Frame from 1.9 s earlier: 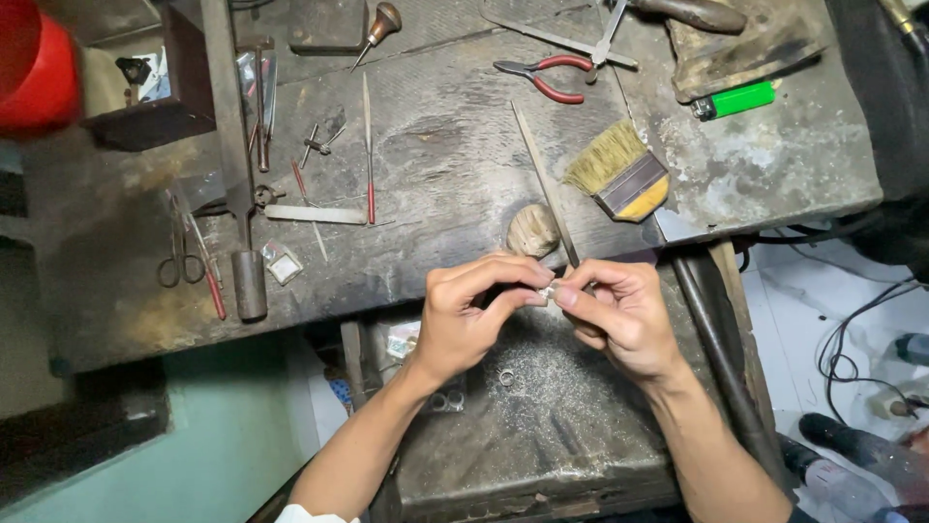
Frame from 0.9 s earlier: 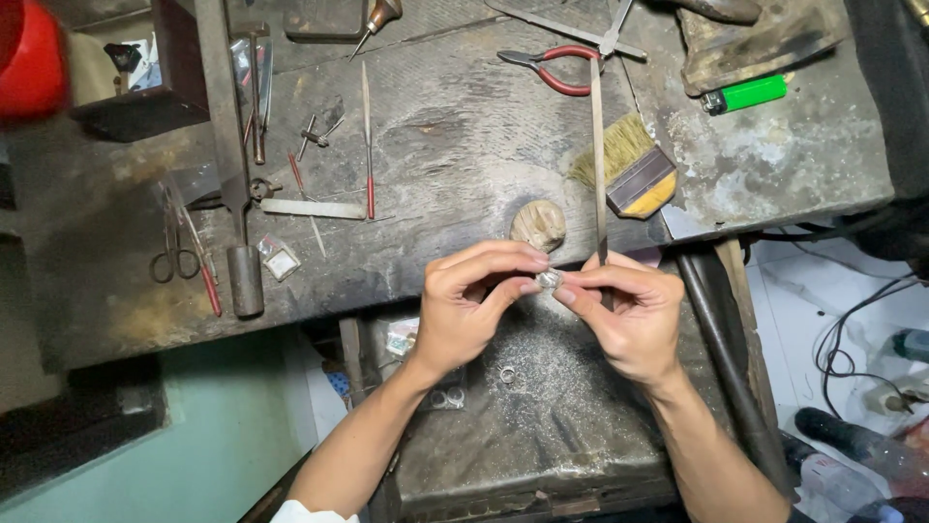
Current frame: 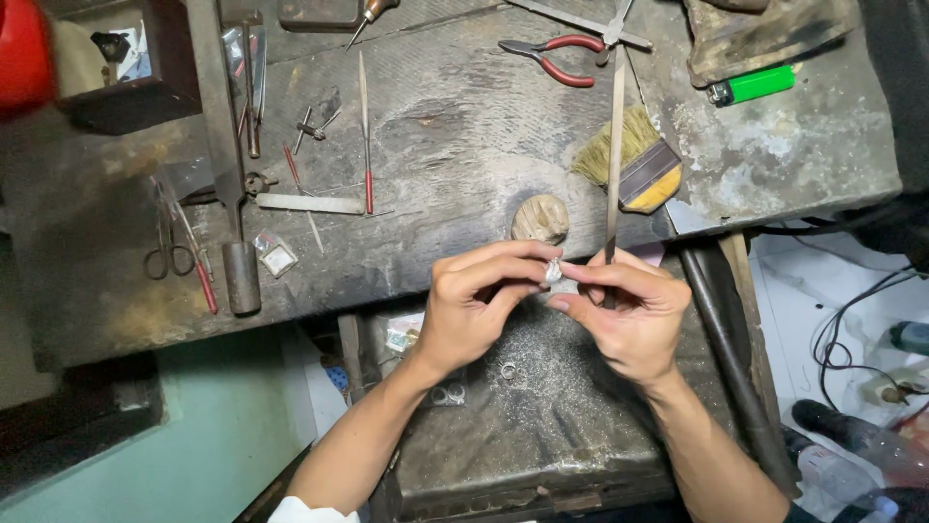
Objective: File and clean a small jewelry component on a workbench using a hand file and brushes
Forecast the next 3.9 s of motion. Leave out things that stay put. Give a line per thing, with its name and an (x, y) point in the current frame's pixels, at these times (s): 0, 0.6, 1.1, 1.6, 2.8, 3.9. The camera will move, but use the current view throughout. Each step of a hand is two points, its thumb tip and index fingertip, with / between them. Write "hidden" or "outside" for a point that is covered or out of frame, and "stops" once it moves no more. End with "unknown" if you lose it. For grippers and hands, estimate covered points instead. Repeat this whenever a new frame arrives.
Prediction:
long metal hand file: (615, 160) (617, 162) (610, 164) (605, 167) (572, 204) (585, 176)
left hand: (548, 278)/(550, 281) (549, 283)/(553, 290) (548, 298)/(552, 286) (548, 290)/(533, 254) (547, 292)/(541, 244) (546, 291)/(532, 228)
right hand: (551, 293)/(564, 270) (553, 291)/(564, 273) (553, 291)/(562, 279) (550, 293)/(569, 268) (558, 280)/(549, 287) (556, 276)/(565, 265)

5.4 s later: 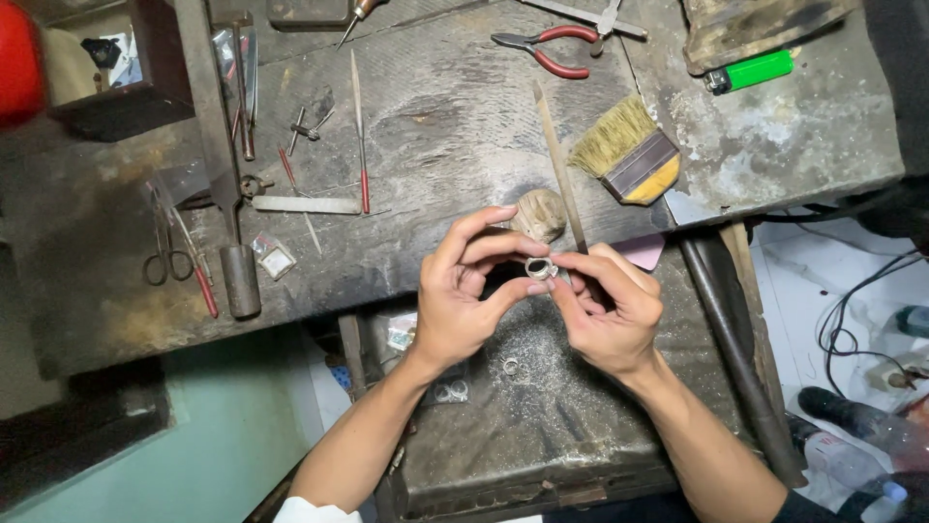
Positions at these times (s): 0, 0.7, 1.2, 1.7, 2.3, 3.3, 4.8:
silver ring: (539, 267) (544, 258) (545, 257) (526, 249) (485, 222) (538, 261) (559, 286)
long metal hand file: (560, 174) (566, 170) (564, 172) (562, 169) (570, 187) stops
left hand: (547, 283)/(516, 209) (494, 243)/(498, 279) (533, 264)/(536, 232) (525, 257)/(523, 259) (489, 230)/(469, 206) (541, 279)/(537, 241) (542, 295)/(538, 213)
right hand: (552, 269)/(551, 257) (552, 265)/(556, 258) (552, 268)/(556, 259) (553, 260)/(550, 251) (602, 233)/(613, 190) (547, 270)/(569, 250) (666, 348)/(596, 211)

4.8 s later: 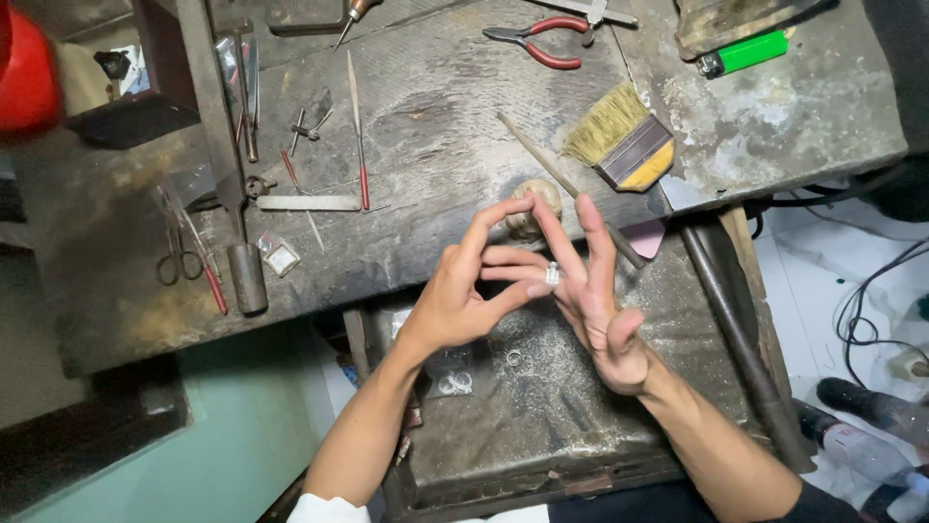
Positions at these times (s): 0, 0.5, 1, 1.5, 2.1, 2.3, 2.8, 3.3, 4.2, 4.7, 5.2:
silver ring: (553, 275) (521, 263) (448, 204) (463, 206) (461, 209) (442, 189) (411, 117) (416, 127) stops
left hand: (537, 285)/(531, 204) (525, 280)/(518, 225) (459, 213)/(428, 171) (467, 216)/(435, 165) (467, 218)/(432, 161) (440, 190)/(444, 166) (406, 128)/(421, 79) (400, 120)/(404, 82) (422, 149)/(422, 120) (405, 121)/(411, 117) (452, 221)/(448, 203)
right hand: (654, 330)/(586, 199) (691, 280)/(577, 198) (728, 284)/(617, 219) (696, 303)/(614, 235) (683, 315)/(611, 244) (669, 331)/(616, 243) (659, 322)/(618, 242) (637, 309)/(616, 239) (672, 285)/(618, 266) (658, 287)/(614, 269) (667, 288)/(622, 263)

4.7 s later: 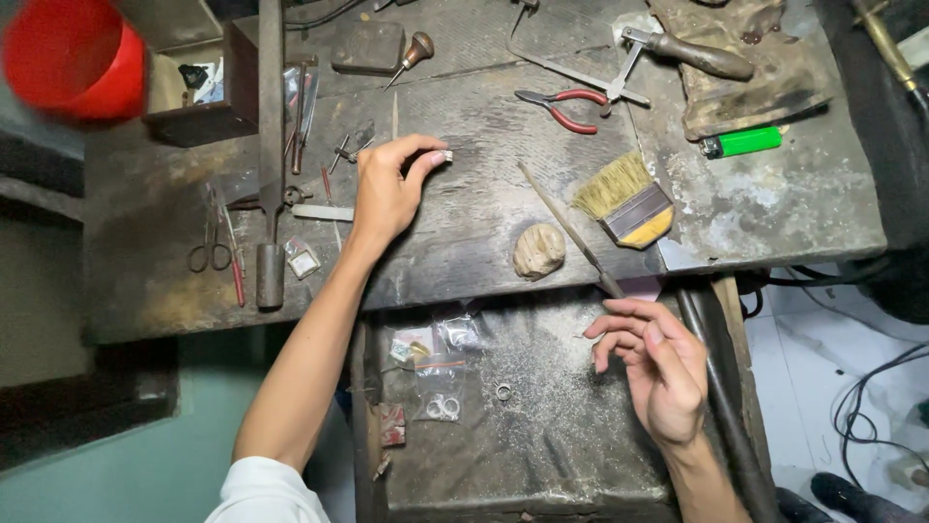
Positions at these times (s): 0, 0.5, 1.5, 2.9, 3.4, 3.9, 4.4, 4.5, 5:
silver ring: (504, 391) (504, 391) (523, 262) (496, 325) (467, 301) (543, 161) (389, 223) (361, 257) (324, 279)
long metal hand file: (569, 230) (569, 230) (569, 230) (569, 230) (569, 230) (582, 244) (468, 178) (439, 203) (364, 230)
wide brush with yellow handle: (627, 202) (627, 202) (627, 202) (568, 314) (597, 312) (727, 211) (633, 144) (562, 162) (595, 207)
left hand: (441, 153)/(446, 151) (470, 244)/(468, 227) (532, 271)/(534, 245) (501, 335)/(500, 315) (466, 300)/(478, 293) (553, 203)/(536, 198) (430, 237)/(416, 239) (404, 268)/(395, 265) (365, 280)/(355, 287)
right hand: (650, 330)/(612, 310) (659, 333)/(620, 305) (628, 317)/(627, 294) (592, 329)/(605, 290) (610, 336)/(625, 303) (726, 222)/(763, 198) (686, 172)/(648, 130) (600, 171)/(561, 162) (609, 233)/(587, 207)

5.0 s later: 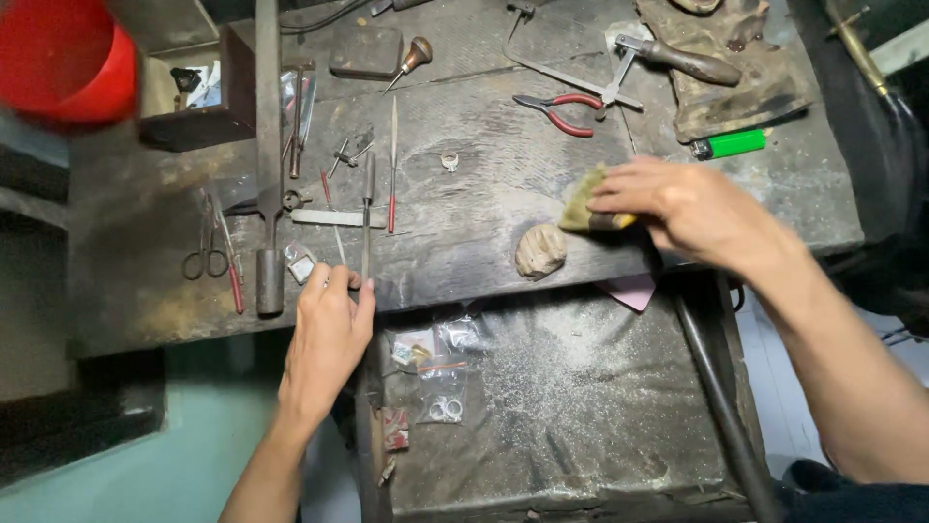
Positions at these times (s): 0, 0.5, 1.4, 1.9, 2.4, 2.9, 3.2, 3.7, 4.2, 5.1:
silver ring: (327, 282) (370, 291) (458, 309) (430, 292) (403, 287) (409, 283) (398, 286) (441, 308) (483, 320) (503, 318)
wide brush with yellow handle: (595, 206) (604, 273) (753, 190) (546, 306) (490, 195) (486, 268) (484, 316) (493, 305) (558, 301) (594, 279)
left hand: (368, 282)/(358, 289) (392, 312)/(391, 286) (468, 309)/(460, 294) (441, 298)/(422, 278) (414, 288)/(396, 297) (412, 286)/(410, 290) (406, 289)/(399, 297) (445, 317)/(441, 320) (496, 334)/(485, 304) (509, 330)/(515, 328)
right hand: (611, 232)/(588, 207) (636, 295)/(606, 272) (763, 209)/(753, 176) (609, 354)/(545, 313) (485, 232)/(471, 200) (511, 279)/(444, 240) (524, 306)/(519, 319) (514, 328)/(497, 274) (602, 320)/(573, 300) (604, 298)/(632, 250)

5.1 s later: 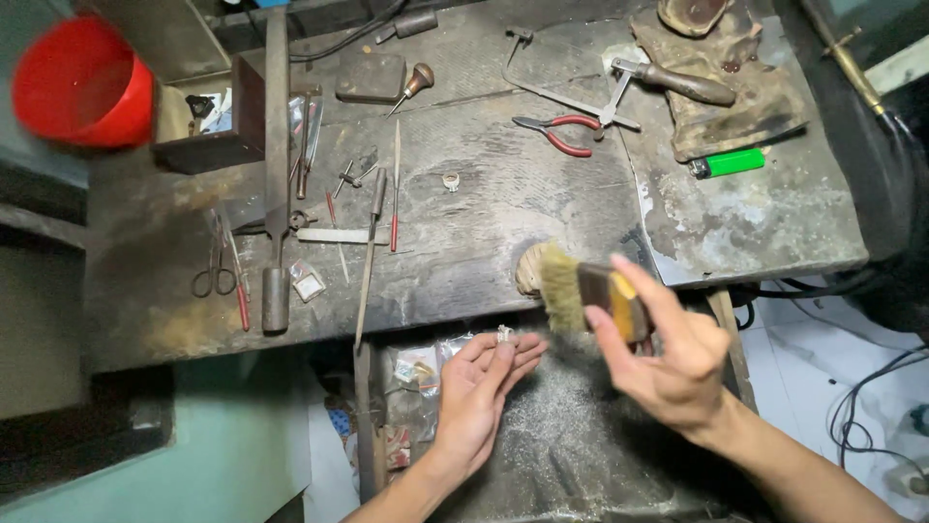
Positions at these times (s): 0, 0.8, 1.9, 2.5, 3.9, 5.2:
silver ring: (504, 334) (533, 212) (504, 236) (504, 236) hidden hidden
wide brush with yellow handle: (592, 295) (533, 128) stops
small clear plastic bag: (453, 349) (453, 349) (453, 349) (461, 352) (561, 206) (559, 210)
left hand: (509, 346)/(515, 344) (541, 223)/(526, 195) (479, 251)/(476, 231) (454, 359)/(446, 337) (548, 216)/(544, 176) (544, 205)/(555, 203)
right hand: (601, 314)/(627, 266) (576, 173)/(581, 137) (574, 231)/(572, 207) (575, 234)/(574, 211) (583, 199)/(587, 170) (569, 219)/(571, 202)

